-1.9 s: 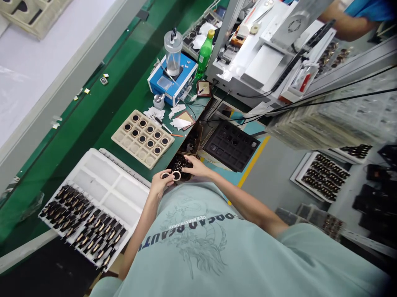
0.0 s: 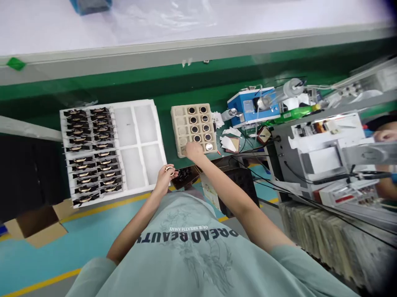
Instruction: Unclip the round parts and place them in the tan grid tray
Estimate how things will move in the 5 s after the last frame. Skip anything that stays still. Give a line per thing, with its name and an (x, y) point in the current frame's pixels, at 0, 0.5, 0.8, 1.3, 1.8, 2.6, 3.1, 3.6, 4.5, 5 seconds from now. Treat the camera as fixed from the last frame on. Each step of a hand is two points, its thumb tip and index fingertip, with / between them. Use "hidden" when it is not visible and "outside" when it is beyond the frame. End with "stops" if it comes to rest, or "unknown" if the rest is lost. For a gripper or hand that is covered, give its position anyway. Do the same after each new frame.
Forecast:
round black part with gold rim: (212, 154) (186, 153) (186, 145) stops
round black part with gold rim: (169, 169) (164, 169) (172, 163) (188, 146) (183, 143) hidden hidden hidden (184, 136) (184, 136)
round black part with gold rim: hidden hidden hidden hidden hidden (182, 143) (209, 147) (214, 152) (218, 176) (215, 183)
round black part with gold rim: hidden hidden hidden hidden hidden (174, 144) (196, 146) (198, 148) (208, 166) (212, 172)
black binder clip: hidden hidden hidden hidden hidden (181, 159) (207, 159) (206, 168) hidden hidden
black binder clip: hidden hidden hidden hidden hidden (176, 140) (198, 143) (203, 145) (211, 163) (216, 170)
left hand: (175, 168)/(173, 166) (168, 168)/(166, 166) (177, 163)/(173, 159) (160, 162)/(156, 153) (111, 193)/(115, 190) (181, 154)/(180, 152) (209, 151)/(201, 144) (213, 152)/(205, 146) (217, 177)/(212, 163) (214, 183)/(218, 165)
right hand: (183, 152)/(185, 150) (185, 155)/(186, 150) (186, 156)/(186, 147) (185, 151)/(186, 145) (182, 145)/(187, 146) (189, 146)/(183, 148) (211, 152)/(205, 157) (204, 171)/(203, 165) (228, 162)/(218, 164) (220, 172)/(215, 170)

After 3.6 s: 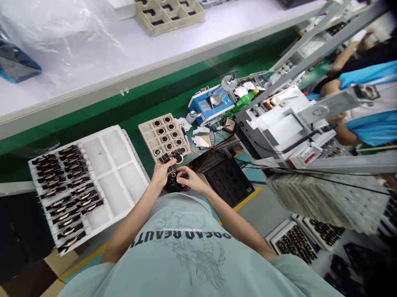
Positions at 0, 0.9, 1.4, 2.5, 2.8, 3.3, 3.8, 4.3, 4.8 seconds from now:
round black part with gold rim: (179, 158) (192, 178) (193, 186) (214, 161) (231, 156) (221, 157) (182, 151) (165, 162) (158, 147)
round black part with gold rim: (165, 159) (180, 173) (185, 176) (202, 160) (207, 155) (191, 160) (157, 178) (158, 165) (144, 175)
black binder clip: (169, 155) (183, 169) (189, 174) hidden hidden hidden hidden hidden hidden
left hand: (177, 159)/(172, 155) (191, 179)/(185, 168) (191, 186)/(191, 168) (209, 161)/(206, 159) (213, 154)/(210, 152) (196, 156)/(193, 155) (165, 173)/(164, 173) (160, 164)/(161, 164) (144, 166)/(146, 169)
right hand: (176, 178)/(177, 172) (194, 164)/(190, 168) (189, 175)/(188, 174) (212, 164)/(212, 157) (228, 156)/(231, 152) (225, 156)/(222, 153) (183, 150)/(181, 148) (162, 171)/(160, 160) (155, 151)/(158, 147)

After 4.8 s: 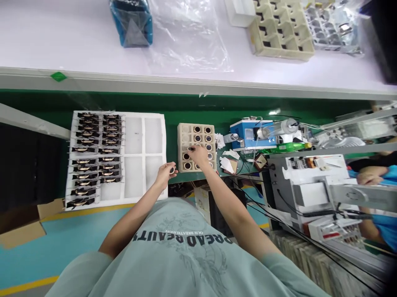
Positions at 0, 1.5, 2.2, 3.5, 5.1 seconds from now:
round black part with gold rim: (171, 170) (188, 139) (187, 133) stops
round black part with gold rim: hidden hidden (112, 178) (231, 187) (209, 203)
round black part with gold rim: hidden hidden (103, 182) (221, 179) (204, 192)
black binder clip: hidden hidden (108, 180) (227, 178) (223, 188)
left hand: (176, 162)/(176, 165) (113, 185)/(117, 181) (116, 181)/(116, 178) (232, 188)/(225, 180) (212, 203)/(209, 188)
right hand: (187, 151)/(190, 148) (187, 143)/(190, 142) (182, 143)/(184, 143) (214, 194)/(210, 198) (223, 190)/(218, 186)

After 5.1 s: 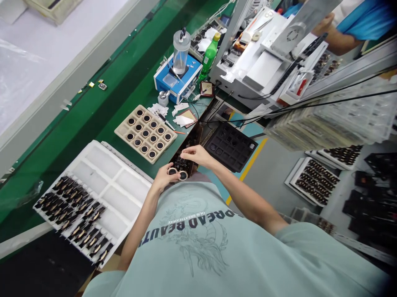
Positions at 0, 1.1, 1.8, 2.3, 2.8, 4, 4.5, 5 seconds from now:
round black part with gold rim: (183, 175) (222, 126) (169, 152) (123, 134) stops
round black part with gold rim: (172, 172) (193, 127) (159, 155) (132, 195) (125, 206) (209, 140) (198, 143) (183, 159)
clear plastic grid tray: hidden hidden hidden hidden hidden (377, 88) (391, 85) (233, 119)
left hand: (182, 175)/(176, 164) (198, 127)/(194, 124) (165, 151)/(162, 149) (134, 188)/(139, 188) (125, 197)/(131, 197) (219, 137)/(210, 137) (207, 139)/(201, 137) (190, 160)/(185, 156)
right hand: (180, 157)/(180, 156) (218, 126)/(217, 123) (168, 157)/(163, 152) (122, 143)/(125, 139) (121, 141)/(123, 140) outside outside unknown

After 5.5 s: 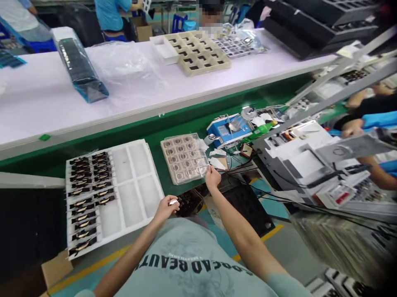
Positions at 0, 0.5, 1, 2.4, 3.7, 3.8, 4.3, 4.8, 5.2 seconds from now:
round black part with gold rim: (173, 202) (172, 191) (179, 182) (203, 171) (202, 163) stops
round black part with gold rim: hidden hidden hidden (111, 195) (210, 173) (209, 178) (212, 183) (213, 198) (216, 210)
round black part with gold rim: hidden hidden hidden hidden (198, 175) (197, 177) (201, 181) (203, 189) (209, 198)
black binder clip: hidden hidden hidden hidden (203, 172) (203, 174) (206, 177) (209, 188) (214, 198)
left hand: (182, 205)/(178, 200) (178, 189)/(175, 186) (182, 182)/(177, 176) (112, 200)/(109, 202) (211, 179)/(205, 175) (209, 181)/(203, 178) (211, 183)/(205, 181) (213, 198)/(208, 188) (215, 211)/(215, 199)
right hand: (210, 169)/(208, 168) (206, 167)/(206, 165) (200, 171)/(201, 164) (202, 172)/(205, 171) (205, 196)/(204, 195) (199, 195)/(200, 200) (204, 202)/(205, 213) (216, 187)/(209, 187) (216, 195)/(211, 192)

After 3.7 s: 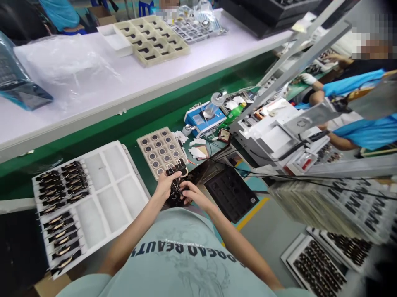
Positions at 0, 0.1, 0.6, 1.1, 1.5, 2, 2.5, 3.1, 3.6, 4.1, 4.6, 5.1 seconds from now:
round black part with gold rim: (182, 167) (182, 172) (188, 176) (191, 190) (195, 201) (185, 195) (195, 186) (227, 166) (236, 171) (233, 170) (184, 159) (176, 156)
round black part with gold rim: (171, 172) (170, 174) (176, 177) (180, 184) (185, 192) (175, 190) (184, 180) (203, 166) (203, 165) (202, 165) (172, 187) (147, 196)
black binder clip: (175, 167) (175, 170) (181, 172) (185, 182) (190, 190) hidden hidden hidden hidden hidden hidden hidden
left hand: (182, 173)/(178, 170) (182, 175)/(177, 173) (185, 177)/(181, 176) (190, 191)/(185, 181) (192, 203)/(193, 191) (185, 196)/(181, 188) (195, 184)/(190, 179) (207, 166)/(206, 164) unknown
right hand: (179, 191)/(180, 190) (174, 191)/(177, 195) (181, 197)/(185, 206) (191, 180)/(186, 181) (190, 188)/(187, 186) (203, 182)/(201, 185) (192, 189)/(188, 181) (223, 168)/(225, 163) (230, 172)/(232, 169) (234, 171)/(228, 170) (185, 161)/(186, 157) (174, 158)/(176, 158)

